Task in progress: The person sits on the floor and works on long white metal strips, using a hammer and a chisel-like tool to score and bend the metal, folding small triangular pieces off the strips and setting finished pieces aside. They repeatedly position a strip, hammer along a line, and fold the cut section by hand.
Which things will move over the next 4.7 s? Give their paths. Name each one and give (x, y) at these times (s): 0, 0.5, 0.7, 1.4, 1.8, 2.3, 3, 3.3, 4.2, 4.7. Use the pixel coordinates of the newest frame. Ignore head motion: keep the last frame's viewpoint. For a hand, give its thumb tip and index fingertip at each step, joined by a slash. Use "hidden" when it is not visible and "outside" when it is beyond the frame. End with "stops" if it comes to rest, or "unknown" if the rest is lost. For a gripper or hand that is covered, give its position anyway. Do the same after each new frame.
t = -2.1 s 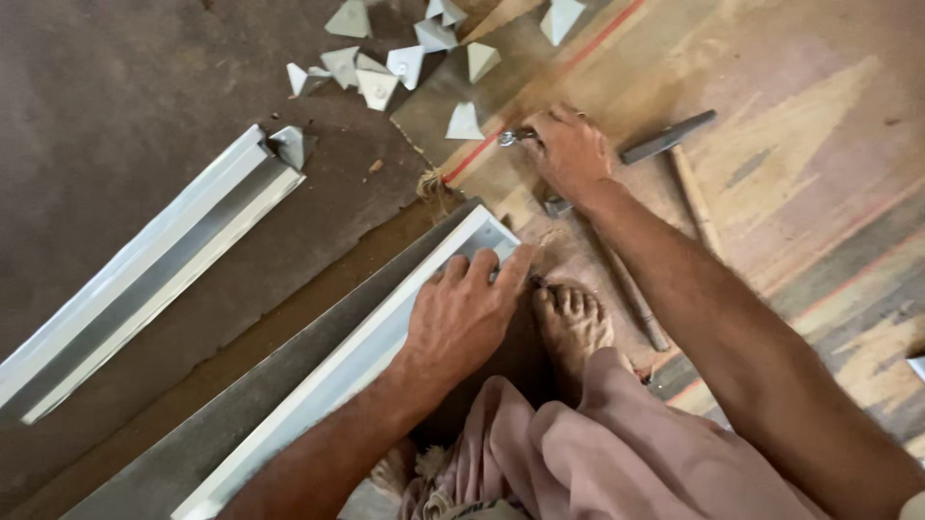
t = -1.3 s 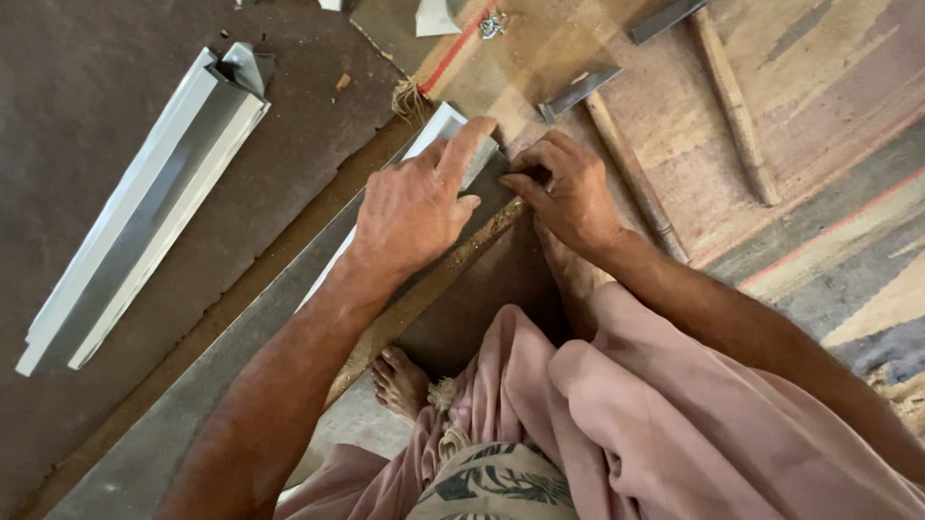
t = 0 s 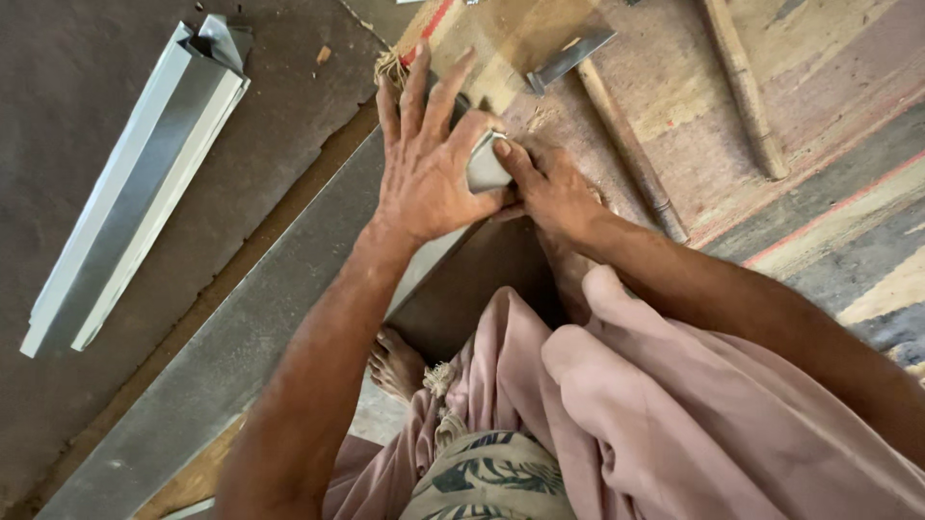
long white metal channel: (419, 260) (394, 283) (367, 299) (365, 300) (364, 301) (353, 303) (351, 311) (350, 313) (265, 305) (275, 293)
large wooden-handled hammer: (734, 65) (734, 65) (688, 49) (608, 195) (583, 193) (629, 197) (661, 105) (580, 170) (734, 57) (734, 57)
small chisel-peen hammer: (614, 127) (614, 127) (614, 127) (614, 127) (614, 127) (614, 127) (614, 127) (614, 127) (614, 127) (559, 119)
left hand: (502, 189)/(489, 132) (494, 189)/(481, 125) (486, 184)/(475, 121) (492, 190)/(478, 116) (495, 183)/(479, 121) (492, 191)/(471, 110) (488, 186)/(467, 104) (489, 183)/(469, 103) (393, 218)/(370, 147) (404, 221)/(346, 141)
right hand: (501, 144)/(490, 150) (676, 93)/(744, 37) (728, 112)/(745, 124) (637, 227)/(663, 225) (621, 227)/(656, 215) (679, 237)/(656, 215) (671, 159)/(682, 173) (611, 197)/(626, 199) (750, 109)/(771, 104) (592, 174)/(594, 124)

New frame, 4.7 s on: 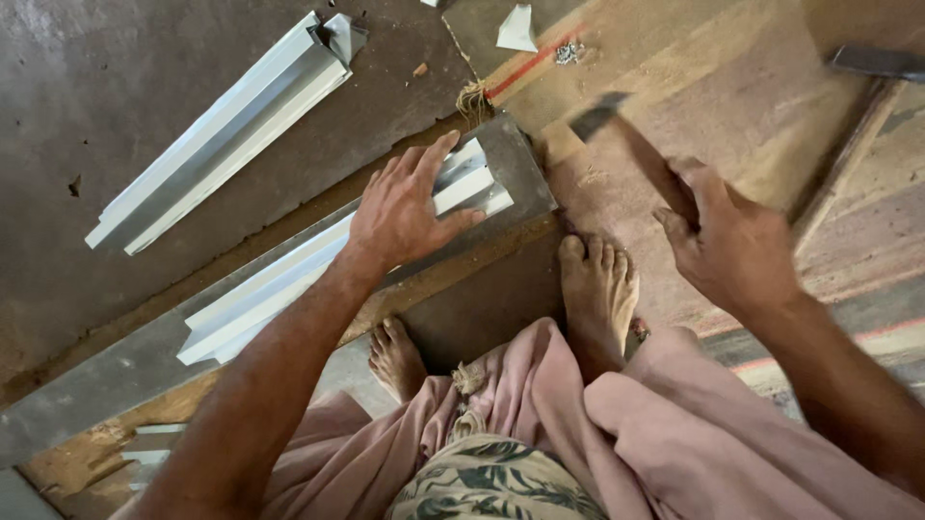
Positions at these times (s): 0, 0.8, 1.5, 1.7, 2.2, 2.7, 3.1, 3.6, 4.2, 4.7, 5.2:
long white metal channel: (347, 253) (347, 252) (366, 219) (387, 173) (373, 226) (399, 258) (404, 256) (414, 254) (443, 268) (523, 272) (529, 252)
small chisel-peen hammer: (650, 166) (577, 205) (689, 194) (686, 201) (688, 201) (692, 199) (688, 194) (694, 194) (681, 204) stops
left hand: (478, 220)/(447, 134) (483, 215)/(449, 134) (464, 199)/(453, 168) (439, 194)/(422, 158) (425, 215)/(444, 170) (489, 249)/(522, 188) (488, 237)/(525, 176) (531, 270)/(523, 193) (515, 256)/(484, 155) (518, 230)/(513, 169) (527, 239)/(514, 162)
right hand: (666, 224)/(683, 179) (610, 240)/(611, 199) (688, 221)/(703, 186) (686, 226)/(697, 195) (689, 226)/(699, 195) (692, 224)/(703, 195) (690, 224)/(700, 196) (697, 220)/(704, 193) (699, 208)/(716, 183) (565, 215)/(603, 156) (562, 174)/(620, 124)

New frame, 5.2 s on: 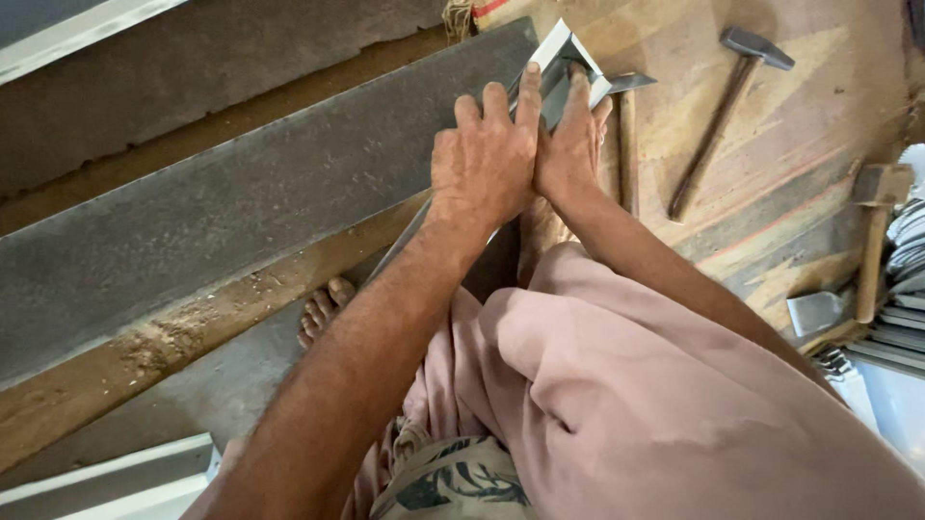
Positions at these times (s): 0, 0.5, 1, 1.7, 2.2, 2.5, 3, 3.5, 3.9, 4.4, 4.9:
long white metal channel: (455, 209) (454, 211) (439, 222) (424, 228) (373, 230) (327, 213) (221, 171) (343, 155) stops
small triangular metal corner cap: hidden hidden hidden hidden hidden outside outside outside outside outside (610, 64)
left hand: (519, 160)/(528, 69) (522, 164)/(526, 69) (529, 168)/(527, 65) (542, 179)/(525, 65) (497, 159)/(504, 13) unknown
right hand: (531, 109)/(580, 67) (537, 118)/(576, 70) (548, 113)/(575, 65) (536, 108)/(565, 75) (551, 91)/(572, 48) (532, 152)/outside (458, 140)/(452, 90) (529, 81)/(545, 47) (638, 122)/(637, 110) (618, 73)/(642, 27) (597, 79)/(635, 24)

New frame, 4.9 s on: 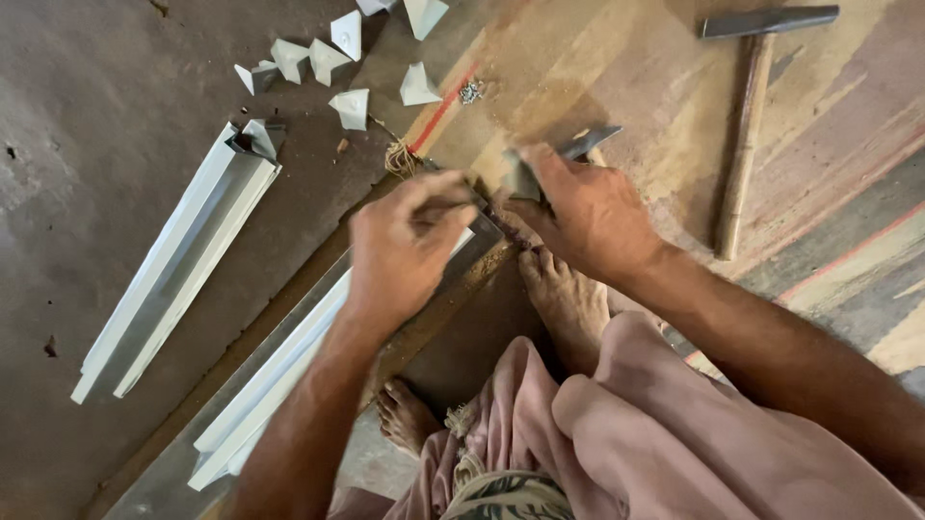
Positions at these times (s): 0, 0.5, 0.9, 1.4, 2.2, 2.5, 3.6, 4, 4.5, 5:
long white metal channel: (318, 354) (356, 310) (357, 309) (357, 304) (358, 304) (357, 305) (363, 299) (361, 305) stops
small chisel-peen hammer: (614, 202) (614, 202) (614, 202) (614, 202) (614, 202) (614, 202) (560, 180) (579, 219) (569, 207) (570, 214)
small triangular metal corner cap: (520, 176) (538, 180) (508, 188) (482, 180) (481, 177) (473, 178) (476, 194) stops
left hand: (461, 214)/(450, 180) (490, 240)/(450, 176) (491, 238)/(450, 161) (484, 234)/(462, 177) (485, 231)/(460, 178) (489, 215)/(464, 181) (483, 221)/(452, 196) (478, 226)/(452, 198) stops
right hand: (506, 202)/(519, 139) (536, 201)/(532, 151) (513, 207)/(502, 166) (510, 203)/(468, 161) (510, 238)/(479, 148) (501, 248)/(486, 160) (555, 198)/(558, 195) (574, 238)/(574, 222) (574, 229)/(577, 209) (545, 211)/(515, 187)

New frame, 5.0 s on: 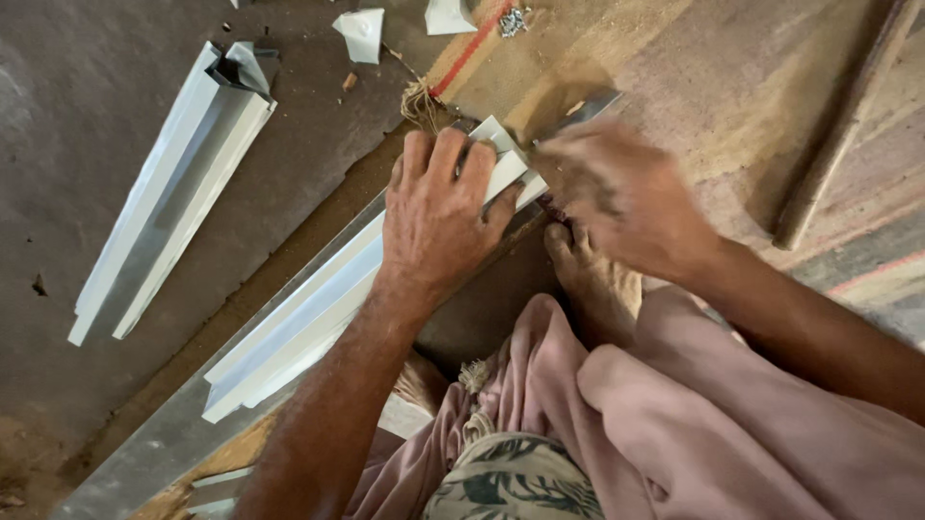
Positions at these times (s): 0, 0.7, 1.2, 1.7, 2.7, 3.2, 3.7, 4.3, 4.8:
long white metal channel: (369, 274) (341, 286) (346, 259) (336, 235) (336, 252) (327, 270) stops
large wooden-handled hammer: (846, 108) (846, 108) (846, 108) (846, 108) outside (595, 185) (626, 186) (614, 183) (629, 163)
small triangular metal corner cap: (506, 149) (507, 164) (492, 126) (459, 95) (500, 129) (501, 119) (507, 121) (518, 115) (518, 114)
left hand: (512, 196)/(487, 156) (514, 189)/(511, 136) (491, 101)/(492, 104) (447, 52)/(488, 63) (501, 87)/(514, 120) (502, 76)/(522, 105) (505, 81)/(530, 101) (515, 75)/(527, 52) (509, 63)/(535, 69)
right hand: (592, 180)/(560, 148) (580, 114)/(559, 94) (534, 3)/outside (509, 151)/(520, 142) (914, 133)/outside (627, 243)/(657, 239) (633, 237)/(661, 230) (621, 234)/(657, 229) (664, 238)/(657, 253)

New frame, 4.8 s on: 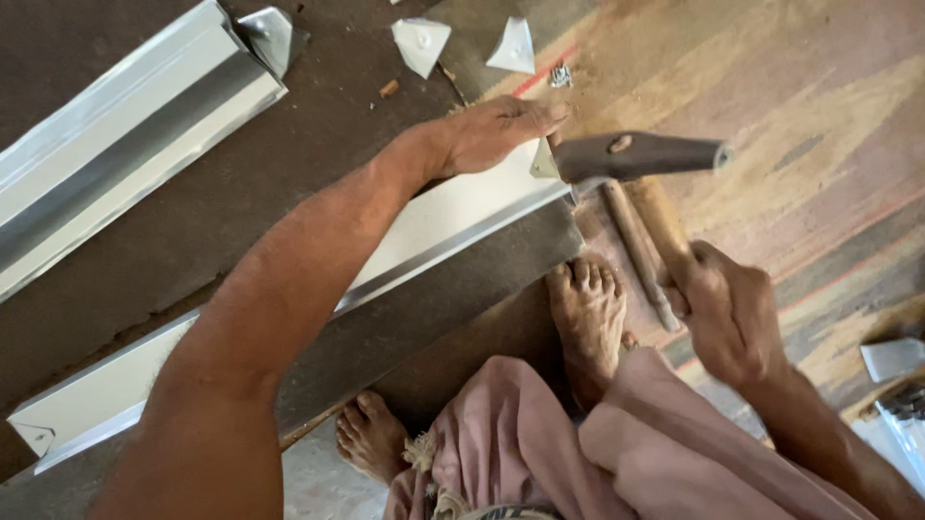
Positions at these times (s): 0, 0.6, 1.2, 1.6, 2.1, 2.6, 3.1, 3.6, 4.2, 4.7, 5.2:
long white metal channel: (296, 296) (290, 293) (284, 301) (350, 370) (385, 341) (422, 305) (439, 308) (472, 404) (456, 329) (419, 368) (404, 364)
large wooden-handled hammer: (658, 217) (801, 333) (713, 195) (672, 188) (672, 188) (672, 188) (672, 188) (672, 188) (672, 188) (683, 196) (621, 257)
small triangular metal corner cap: (543, 162) (544, 160) (540, 160) (561, 220) (545, 207) (548, 208) (546, 204) (575, 310) (540, 233) (559, 231) (555, 232)
left hand: (563, 114)/(553, 127) (560, 112)/(564, 133) (573, 105)/(563, 95) (556, 291)/(608, 243) (519, 261)/(575, 204) (537, 280)/(574, 207) (527, 272)/(558, 200) (575, 347)/(596, 275) (546, 264)/(562, 209) (546, 264)/(567, 205) (538, 266)/(558, 210)
right hand: (699, 281)/(673, 295) (589, 279)/(595, 261) (709, 238)/(682, 280) (603, 116)/(611, 91) (562, 77)/(572, 67) (573, 245)/(583, 235) (552, 252)/(574, 237) (593, 282)/(549, 286) (560, 222)/(527, 223) (687, 239)/(699, 245) (647, 305)/(673, 301)

